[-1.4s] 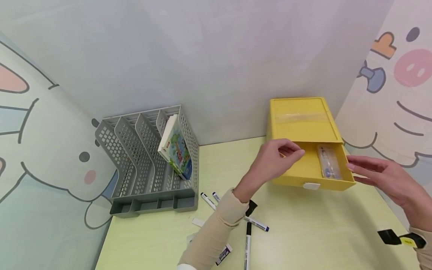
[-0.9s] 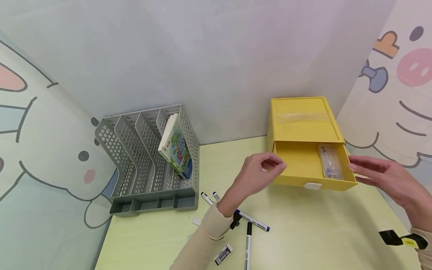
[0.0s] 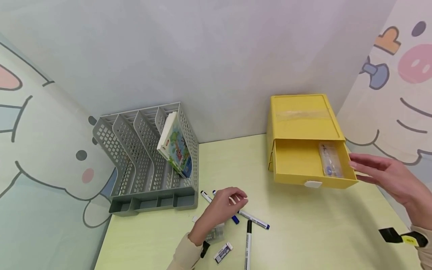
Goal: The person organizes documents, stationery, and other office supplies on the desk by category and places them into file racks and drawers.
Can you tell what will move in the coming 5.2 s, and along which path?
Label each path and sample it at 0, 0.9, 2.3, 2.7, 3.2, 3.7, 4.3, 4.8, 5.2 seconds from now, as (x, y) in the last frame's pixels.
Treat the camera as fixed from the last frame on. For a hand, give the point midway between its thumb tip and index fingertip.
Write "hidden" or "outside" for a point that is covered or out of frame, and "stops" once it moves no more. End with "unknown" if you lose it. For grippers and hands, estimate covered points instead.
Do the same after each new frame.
clear plastic case with green compass: (215, 234) (215, 234) (213, 235) (212, 237) (209, 244) (215, 237) (229, 217) (245, 203) (263, 189)
left hand: (249, 203) (216, 229) (211, 241) (211, 242) (211, 242) (216, 235) (230, 217) (248, 202) (264, 187)

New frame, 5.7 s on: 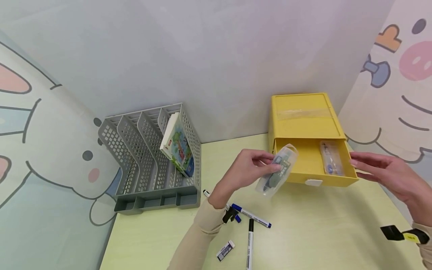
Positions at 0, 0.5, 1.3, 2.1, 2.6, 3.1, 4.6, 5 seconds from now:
clear plastic case with green compass: (277, 170) (299, 159) (312, 157) (315, 157) (315, 158) (315, 158) (311, 157) (311, 157)
left hand: (281, 167) (302, 152) (311, 153) (318, 157) (319, 163) (313, 159) (294, 131) (295, 131)

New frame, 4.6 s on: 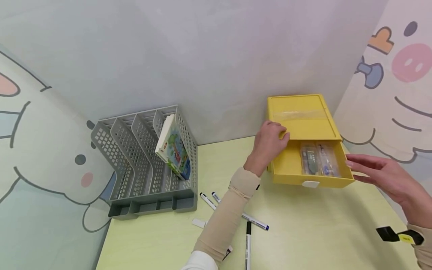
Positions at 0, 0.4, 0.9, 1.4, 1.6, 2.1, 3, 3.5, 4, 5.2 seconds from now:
yellow upper drawer: (311, 167) (311, 167) (311, 167) (311, 167) (311, 167) (311, 166) (308, 157) (306, 150) (304, 147) (304, 146)
right hand: (350, 163) (351, 162) (365, 165) (351, 184) (342, 189) (324, 190) (320, 172) (316, 159) (313, 150) (306, 161)

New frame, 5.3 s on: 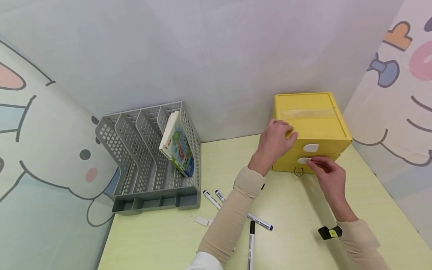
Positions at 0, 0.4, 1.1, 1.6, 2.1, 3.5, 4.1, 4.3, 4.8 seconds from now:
yellow lower drawer: (305, 162) (305, 161) (307, 164) (308, 170) (309, 175) stops
left hand: (299, 131) (299, 131) (299, 131) (298, 131) (299, 131) (299, 131) (298, 131) (296, 131) (281, 139)
right hand: (313, 162) (314, 162) (316, 173) (319, 184) (320, 195) (354, 178) (346, 177) stops

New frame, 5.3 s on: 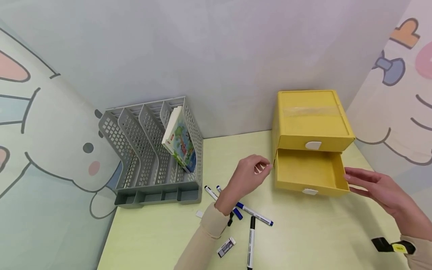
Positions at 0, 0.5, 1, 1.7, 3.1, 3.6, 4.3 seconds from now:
white marker with black cap: (251, 243) (251, 243) (251, 243) (251, 242) (269, 215) (287, 195) (305, 178)
left hand: (273, 168) (263, 195) (253, 220) (255, 240) (275, 211) (294, 190) (311, 175)

